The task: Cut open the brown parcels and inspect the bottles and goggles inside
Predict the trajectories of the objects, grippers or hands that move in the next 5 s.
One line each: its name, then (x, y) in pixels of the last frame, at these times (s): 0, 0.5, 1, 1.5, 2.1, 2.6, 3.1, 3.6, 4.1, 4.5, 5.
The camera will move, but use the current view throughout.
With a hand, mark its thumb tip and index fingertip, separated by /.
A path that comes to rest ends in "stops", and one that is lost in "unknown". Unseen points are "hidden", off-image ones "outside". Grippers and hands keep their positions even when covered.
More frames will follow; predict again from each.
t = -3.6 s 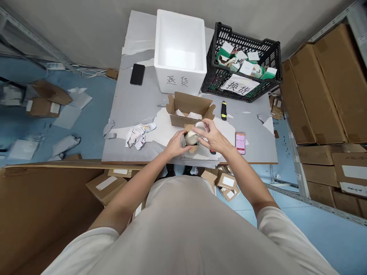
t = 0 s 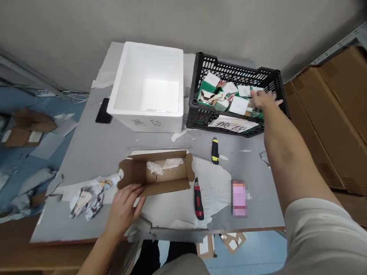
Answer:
brown parcel with white label: (158, 173) (158, 174) (152, 206) (148, 217) (145, 219) (146, 218) (141, 218) (138, 216) (144, 216) (145, 216) (148, 218)
red and black utility knife: (198, 200) (198, 200) (198, 200) (198, 200) (198, 200) (197, 206) (175, 205) (144, 204) (197, 210) (227, 197) (197, 194)
left hand: (144, 196)/(145, 192) (144, 199)/(136, 181) (128, 219)/(130, 202) (126, 236)/(126, 217) (131, 216)/(125, 200) (137, 210)/(131, 201) (141, 234)/(145, 212) stops

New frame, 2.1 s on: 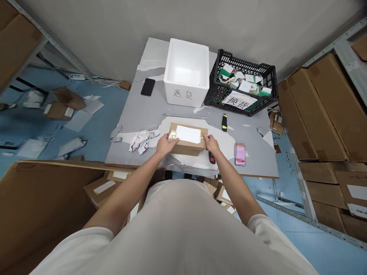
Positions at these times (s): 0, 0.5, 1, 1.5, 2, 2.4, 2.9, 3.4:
red and black utility knife: (212, 157) (211, 150) (200, 143) (186, 133) (216, 140) (233, 140) (210, 147) hidden
left hand: (178, 140)/(171, 135) (179, 140)/(174, 137) (180, 154)/(182, 143) (180, 154)/(183, 143) (179, 153)/(183, 143) (181, 153)/(183, 142) (180, 153)/(183, 142) (152, 149)/(143, 132)
right hand: (203, 135)/(205, 140) (207, 149)/(213, 147) unknown

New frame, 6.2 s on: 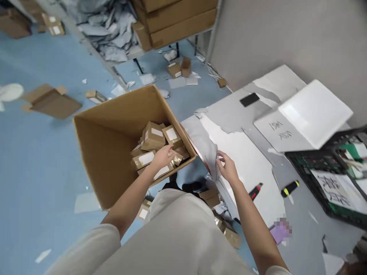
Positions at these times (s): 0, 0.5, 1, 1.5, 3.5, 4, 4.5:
brown parcel with layered white labels: (143, 160) (143, 160) (152, 165) (131, 146) (248, 178) (252, 177) (249, 174)
left hand: (176, 155)/(174, 148) (130, 162)/(129, 164) unknown
right hand: (217, 161)/(216, 153) (161, 148)/(163, 147) (162, 162)/(165, 160) (157, 138)/(157, 140) (253, 197)/(255, 191) (255, 191)/(248, 188) unknown

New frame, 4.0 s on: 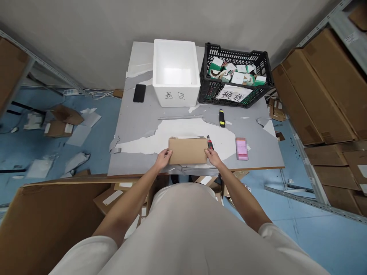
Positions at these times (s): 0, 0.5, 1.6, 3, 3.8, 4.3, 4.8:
red and black utility knife: (210, 144) (210, 144) (210, 144) (210, 144) (210, 144) (210, 145) (201, 130)
left hand: (172, 152)/(173, 150) (169, 150)/(171, 149) (172, 146)/(172, 145) (168, 155)/(171, 150) (169, 146)/(171, 149) (175, 152)/(168, 146) (182, 162)/(186, 154)

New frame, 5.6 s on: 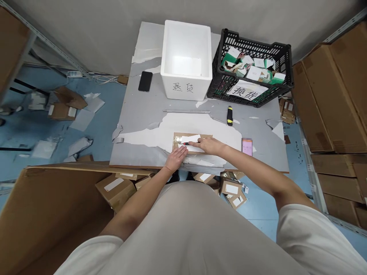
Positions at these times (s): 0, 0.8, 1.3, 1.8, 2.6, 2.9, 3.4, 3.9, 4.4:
red and black utility knife: (194, 144) (240, 149) (225, 153) (224, 152) (223, 160) (223, 163) (220, 154) (215, 123) (214, 123)
left hand: (182, 155)/(189, 150) (181, 155)/(189, 150) (193, 156)/(191, 136) (193, 156)/(190, 135) (194, 155)/(191, 136) (194, 155)/(191, 136) (179, 135)/(177, 128) (182, 148)/(179, 147) (186, 152)/(183, 154)
right hand: (204, 145)/(189, 142) (246, 154)/(229, 148) (226, 158)/(226, 149) (224, 157)/(224, 149) unknown

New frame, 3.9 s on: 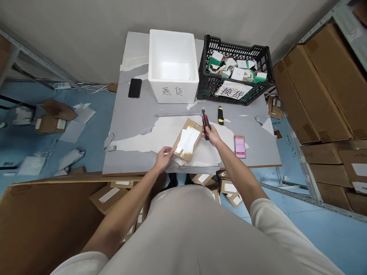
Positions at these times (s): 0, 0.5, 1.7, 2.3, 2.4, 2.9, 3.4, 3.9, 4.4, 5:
red and black utility knife: (205, 124) (204, 123) (206, 132) (212, 151) (210, 152) (210, 151) (211, 154) (214, 160) (220, 155) (212, 144)
left hand: (174, 150)/(172, 150) (180, 155)/(177, 156) (165, 147)/(161, 151) (184, 154)/(181, 132) (186, 155)/(182, 132) (186, 156)/(182, 134) (186, 155)/(182, 134) (186, 156)/(182, 135) (186, 156)/(182, 135) (182, 160)/(181, 149)
right hand: (204, 125)/(205, 126) (203, 126)/(205, 126) (206, 133)/(207, 133) (213, 155)/(214, 148) (212, 157)/(214, 149) (211, 156)/(213, 148) (213, 158)/(213, 149) (217, 167)/(213, 156) (221, 161)/(222, 152) (211, 152)/(214, 146)

